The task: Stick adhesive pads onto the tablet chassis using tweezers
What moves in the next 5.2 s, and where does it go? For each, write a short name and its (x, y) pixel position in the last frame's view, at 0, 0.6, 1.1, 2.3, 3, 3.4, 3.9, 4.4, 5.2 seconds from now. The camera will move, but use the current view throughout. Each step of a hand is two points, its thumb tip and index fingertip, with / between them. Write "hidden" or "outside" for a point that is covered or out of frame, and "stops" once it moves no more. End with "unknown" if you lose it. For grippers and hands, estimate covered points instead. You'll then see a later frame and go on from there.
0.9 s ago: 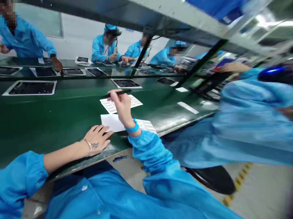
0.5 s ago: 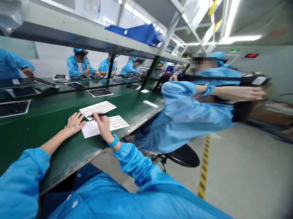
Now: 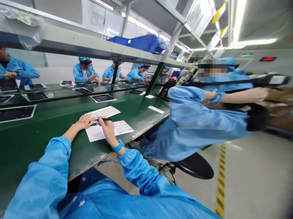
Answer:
black tweezers: (103, 120) (94, 102) (90, 105) (134, 124) (131, 126) (129, 125) (130, 125) (128, 125) hidden
black tablet chassis on white sheet: (103, 97) (97, 99) (96, 102) (67, 168) (67, 168) (67, 168) (67, 168) (67, 168) (73, 175)
left hand: (95, 122)/(95, 117) (63, 146)/(68, 136) (67, 139)/(70, 131) (126, 144)/(127, 137) (124, 145)/(128, 140) (123, 145)/(128, 140) (123, 144)/(128, 140) (123, 144)/(128, 140) (78, 134)/(78, 135)
right hand: (100, 119)/(97, 118) (88, 99)/(89, 97) (84, 106)/(85, 104) (131, 124)/(130, 127) (127, 126)/(128, 130) (125, 125)/(126, 130) stops

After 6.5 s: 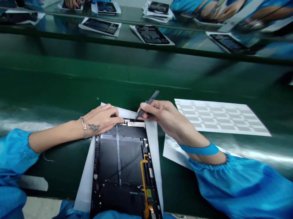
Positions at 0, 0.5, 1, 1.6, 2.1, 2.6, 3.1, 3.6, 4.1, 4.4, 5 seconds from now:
black tweezers: (147, 105) (147, 105) (147, 104) (148, 104) (150, 113) (149, 122) (167, 112) (168, 114) (168, 113) (173, 112) (154, 118)
black tablet chassis on white sheet: (124, 170) (124, 170) (123, 170) (123, 168) stops
left hand: (114, 122)/(121, 123) (114, 122)/(121, 123) (114, 122)/(121, 123) (110, 121)/(123, 121) (111, 122)/(123, 121) (111, 122)/(122, 121) (112, 123)/(125, 121) (111, 123)/(126, 121) (111, 122)/(125, 122) (112, 122)/(127, 122) (110, 124)/(123, 124)
right hand: (138, 103)/(144, 115) (138, 103)/(144, 115) (137, 104)/(143, 115) (138, 104)/(141, 112) (140, 114)/(134, 119) (136, 122)/(130, 123) (155, 112)/(149, 117) (158, 111)/(152, 118) (157, 111)/(152, 118) (164, 110)/(158, 116) (146, 118)/(141, 124)

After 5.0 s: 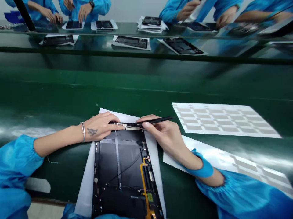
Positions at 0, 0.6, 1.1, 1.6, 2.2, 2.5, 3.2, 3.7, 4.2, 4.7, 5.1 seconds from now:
black tweezers: (150, 122) (149, 123) (164, 121) (191, 113) (151, 130) (145, 128) (142, 123) (189, 116) (181, 115) (165, 119) (166, 119)
black tablet chassis on white sheet: (124, 170) (118, 166) (124, 169) (132, 167) (122, 171) (112, 175) (108, 182) (119, 99) (92, 46) (71, 46) (71, 46)
small grey adhesive pad: (132, 128) (133, 128) (133, 128) (131, 128) (131, 128) (131, 128) (131, 128) (102, 73) hidden hidden hidden
left hand: (110, 129)/(122, 129) (112, 129)/(124, 130) (119, 126)/(123, 126) (127, 124)/(132, 124) (118, 122)/(133, 117) (117, 123)/(134, 114) (118, 123)/(128, 114) (93, 78)/(91, 77) (94, 84)/(94, 74) (133, 136)/(140, 125) unknown
right hand: (142, 123)/(139, 128) (140, 124)/(136, 129) (154, 124)/(151, 127) (174, 112)/(166, 110) (144, 131)/(134, 127) (138, 128)/(129, 124) (138, 124)/(130, 121) (177, 114)/(170, 109) (173, 113)/(161, 109) (161, 118)/(150, 115) (160, 118)/(149, 116)

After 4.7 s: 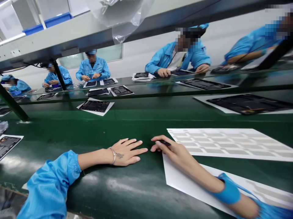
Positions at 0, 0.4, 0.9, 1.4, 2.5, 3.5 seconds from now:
black tweezers: (163, 143) (164, 143) (169, 117) hidden hidden outside
black tablet chassis on white sheet: (250, 104) (250, 104) (250, 104) (218, 99) (203, 99) (145, 180)
right hand: (156, 141)/(153, 141) (155, 141)/(152, 142) (165, 121)/(160, 116) (215, 104)/(221, 100) (177, 104)/(180, 100) outside

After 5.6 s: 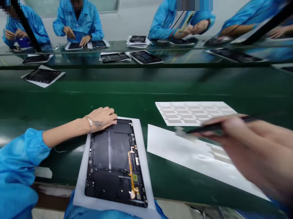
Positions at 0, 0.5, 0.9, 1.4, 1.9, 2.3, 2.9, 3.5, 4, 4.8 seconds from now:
black tweezers: hidden (131, 108) (129, 109) (129, 108) (129, 109) (129, 108) (128, 107) (131, 112) (127, 117) (148, 115)
left hand: (120, 122)/(118, 120) (109, 125)/(113, 125) (111, 126)/(114, 126) (111, 126)/(114, 126) (111, 126)/(115, 126) (110, 126)/(116, 125) (107, 125)/(115, 124) (106, 125)/(116, 124) (106, 125)/(115, 124) (112, 125)/(120, 125)

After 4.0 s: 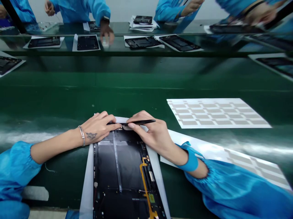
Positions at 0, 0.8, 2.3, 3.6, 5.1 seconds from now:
black tweezers: (138, 122) (162, 118) (147, 123) (174, 122) hidden
black tablet chassis on white sheet: (125, 173) (123, 171) (123, 175) (122, 171) (82, 72)
black tablet chassis on white sheet: (277, 65) (277, 65) (277, 65) (277, 65) (189, 66)
left hand: (108, 129)/(119, 127) (116, 128)/(125, 127) (110, 130)/(122, 131) (133, 123)/(135, 119) (62, 66)/(57, 65)
right hand: (128, 123)/(126, 128) (153, 117)/(149, 121) (136, 126)/(133, 127) (159, 120)/(151, 114) (159, 72)/(166, 66)

